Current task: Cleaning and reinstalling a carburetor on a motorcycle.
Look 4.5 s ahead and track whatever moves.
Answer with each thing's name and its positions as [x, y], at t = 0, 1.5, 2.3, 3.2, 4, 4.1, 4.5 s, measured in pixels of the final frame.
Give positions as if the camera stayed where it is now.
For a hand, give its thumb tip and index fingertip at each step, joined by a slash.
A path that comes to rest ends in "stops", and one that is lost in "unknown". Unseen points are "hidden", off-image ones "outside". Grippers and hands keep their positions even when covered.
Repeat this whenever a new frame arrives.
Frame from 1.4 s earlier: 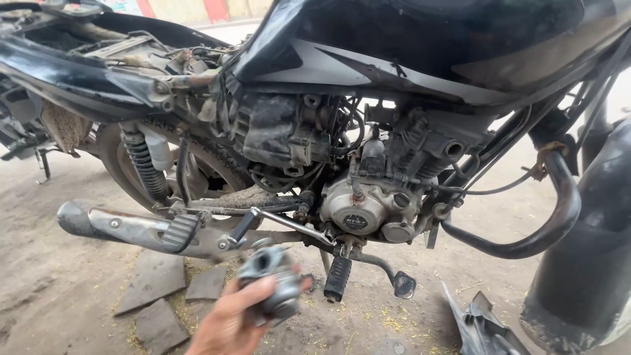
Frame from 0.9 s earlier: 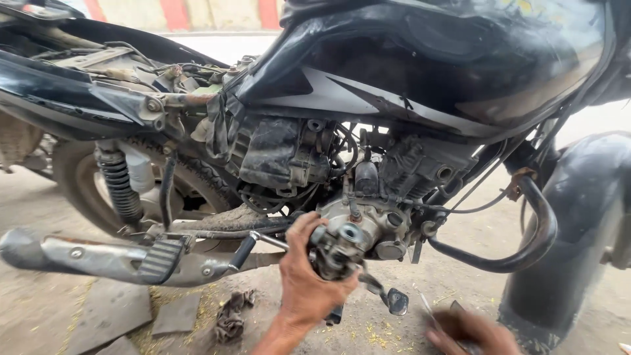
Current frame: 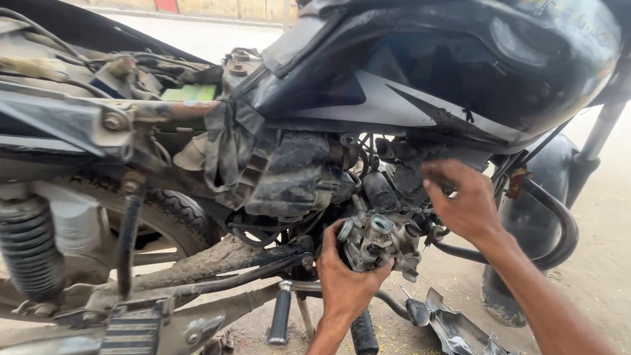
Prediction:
metal carburetor: [380, 243] [389, 296] [395, 299] [430, 296] [441, 287] [440, 286] [447, 284]
throttle cable with slide and cap: [439, 232] [460, 263] [448, 259] [469, 263] stops
left hand: [390, 261]/[352, 224] [406, 307]/[375, 278] [414, 310]/[381, 276] [463, 321]/[423, 265] [469, 303]/[423, 257] [471, 304]/[422, 257] [477, 296]/[429, 255]
right hand: [429, 186]/[422, 173] [497, 242]/[470, 240] [471, 254]/[455, 243] [480, 270]/[473, 245] [474, 273]/[470, 253] [473, 273]/[471, 254] [485, 279]/[476, 249]

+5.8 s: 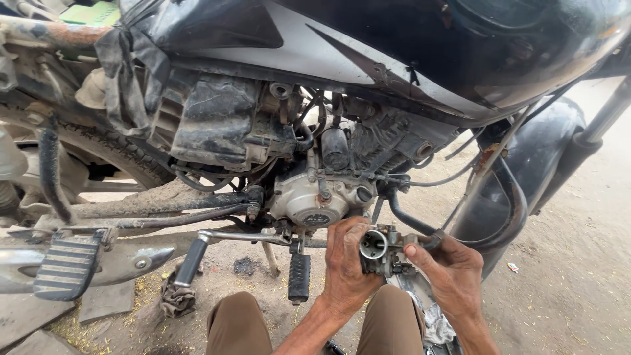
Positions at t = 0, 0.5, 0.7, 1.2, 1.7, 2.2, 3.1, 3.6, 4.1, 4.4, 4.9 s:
metal carburetor: [382, 252] [377, 251] [375, 251] [368, 250] [367, 245] [364, 246] [370, 252] [366, 249] [370, 248] [378, 248] [375, 251]
throttle cable with slide and cap: [412, 244] [407, 242] [403, 240] [399, 239] [397, 233] [392, 233] [399, 243] [392, 237] [401, 227] [397, 235] [404, 238]
left hand: [388, 256]/[365, 225] [383, 259]/[362, 227] [377, 259]/[361, 227] [385, 259]/[359, 230] [388, 252]/[357, 224] [392, 256]/[354, 226] [386, 260]/[358, 227] [391, 264]/[364, 229] [390, 260]/[362, 225] [401, 279]/[375, 229] [392, 263]/[363, 227]
right hand: [409, 250]/[413, 244] [400, 251]/[407, 234] [402, 247]/[414, 235] [383, 240]/[406, 214] [378, 235]/[403, 208] [386, 232]/[406, 209] [394, 246]/[413, 216] [385, 237]/[404, 216] [392, 227]/[402, 210] [396, 244]/[403, 216] [394, 246]/[412, 220]

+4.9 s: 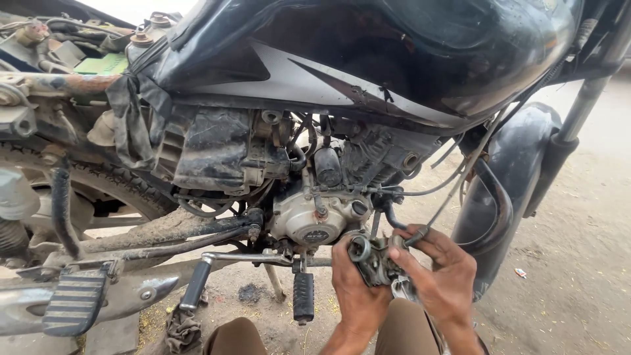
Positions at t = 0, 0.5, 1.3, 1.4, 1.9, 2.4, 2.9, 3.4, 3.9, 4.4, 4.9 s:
metal carburetor: [372, 259] [367, 257] [364, 253] [365, 252] [357, 250] [343, 228] [313, 160] [319, 158] [327, 154] [326, 154] [320, 158]
throttle cable with slide and cap: [397, 245] [393, 240] [386, 239] [388, 239] [380, 233] [362, 204] [330, 146] [324, 138] [325, 139] [323, 139] [317, 143]
left hand: [389, 269]/[358, 237] [380, 257]/[350, 233] [375, 260]/[347, 232] [378, 265]/[350, 232] [378, 265]/[343, 234] [368, 243]/[337, 221] [329, 184]/[294, 164] [325, 194]/[304, 156] [298, 132]/[298, 137] [298, 121]/[306, 122] [296, 122]/[296, 114]
right hand: [389, 253]/[404, 226] [386, 242]/[404, 222] [382, 242]/[395, 218] [378, 243]/[392, 220] [371, 239]/[390, 216] [355, 208]/[374, 182] [316, 183]/[339, 142] [318, 176]/[333, 140] [333, 171]/[338, 149] [332, 171]/[336, 149] [313, 178]/[326, 153]

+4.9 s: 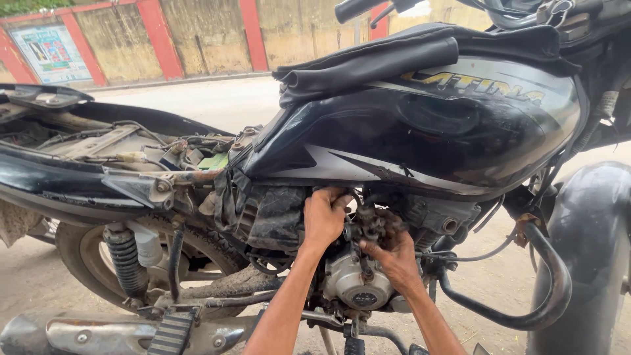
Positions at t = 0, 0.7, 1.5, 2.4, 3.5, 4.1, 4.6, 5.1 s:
metal carburetor: [370, 225] [367, 212] [363, 219] [366, 213] [364, 217] [367, 221] [368, 221] [385, 241]
throttle cable with slide and cap: [367, 213] [368, 199] [366, 203] [366, 200] [367, 202] [370, 205] [374, 206] [400, 233]
left hand: [349, 197]/[349, 191] [350, 186]/[332, 192] [352, 189]/[322, 200] [350, 188]/[320, 201] [354, 190]/[321, 201] [358, 191]/[328, 201] stops
right hand: [363, 241]/[376, 220] [347, 225]/[365, 222] [346, 227]/[383, 205] [353, 223]/[370, 212] [343, 226]/[375, 207] [348, 234]/[370, 214] [350, 240]/[371, 219] [379, 262]/[392, 232]

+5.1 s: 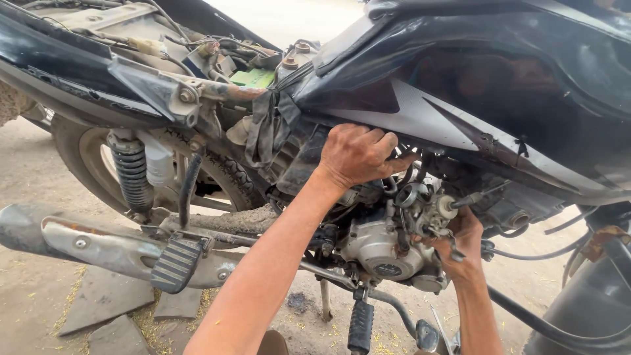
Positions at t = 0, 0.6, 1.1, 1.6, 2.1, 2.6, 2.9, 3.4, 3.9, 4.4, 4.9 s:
metal carburetor: [424, 211] [417, 190] [420, 191] [422, 187] [432, 189] [425, 193] [423, 188] [420, 197] [425, 193] [421, 186] [415, 189]
throttle cable with slide and cap: [446, 206] [433, 186] [432, 196] [432, 189] [455, 191] [432, 191] [429, 188] [429, 189] [432, 188] [426, 186] [424, 193]
left hand: [416, 157]/[383, 148] [422, 157]/[382, 154] [422, 155]/[382, 156] [418, 171]/[398, 161] [410, 217]/[420, 168] [409, 199]/[409, 180] [411, 200]/[412, 168] [412, 212]/[406, 177] [408, 198]/[406, 177] [414, 194]/[414, 163] [394, 202]/[400, 168]
right hand: [413, 233]/[434, 202] [401, 198]/[436, 188] [403, 195]/[433, 182] [409, 200]/[440, 179] [449, 187]/[463, 175] [414, 199]/[427, 185] [415, 196]/[424, 189] [456, 192]/[455, 183] [431, 189]/[449, 173] [405, 199]/[423, 190] [401, 207]/[418, 197]

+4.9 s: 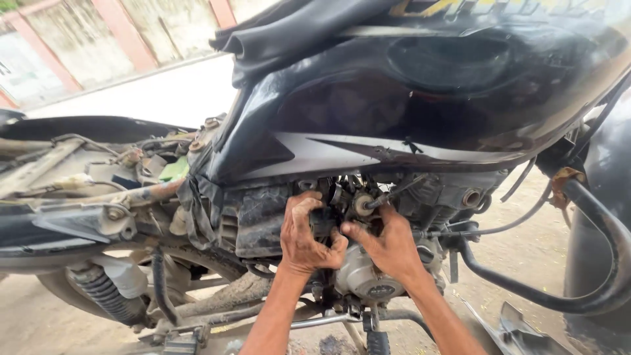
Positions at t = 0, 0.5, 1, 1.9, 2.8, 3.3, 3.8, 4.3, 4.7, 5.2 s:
metal carburetor: [355, 205] [365, 210] [356, 228] [370, 200] [369, 207] [372, 205] [374, 208] [368, 219] [366, 224] [362, 238]
throttle cable with slide and cap: [364, 205] [373, 208] [372, 212] [371, 181] [366, 188] [372, 186] [374, 188] hidden hidden hidden
left hand: [330, 228]/[315, 201] [316, 215]/[324, 205] [315, 215]/[323, 203] [344, 214]/[340, 210] [328, 212]/[336, 177] [330, 223]/[355, 164] [330, 208]/[353, 184] [361, 192]/[405, 185] [364, 188]/[392, 183] [368, 185]/[368, 178]
right hand: [346, 227]/[363, 210] [355, 235]/[381, 201] [368, 240]/[366, 234] [351, 209]/[368, 208] [351, 217]/[377, 203] [351, 223]/[384, 206] [357, 224]/[379, 206] [352, 233]/[368, 221] [348, 239]/[358, 224] [342, 244]/[354, 225]

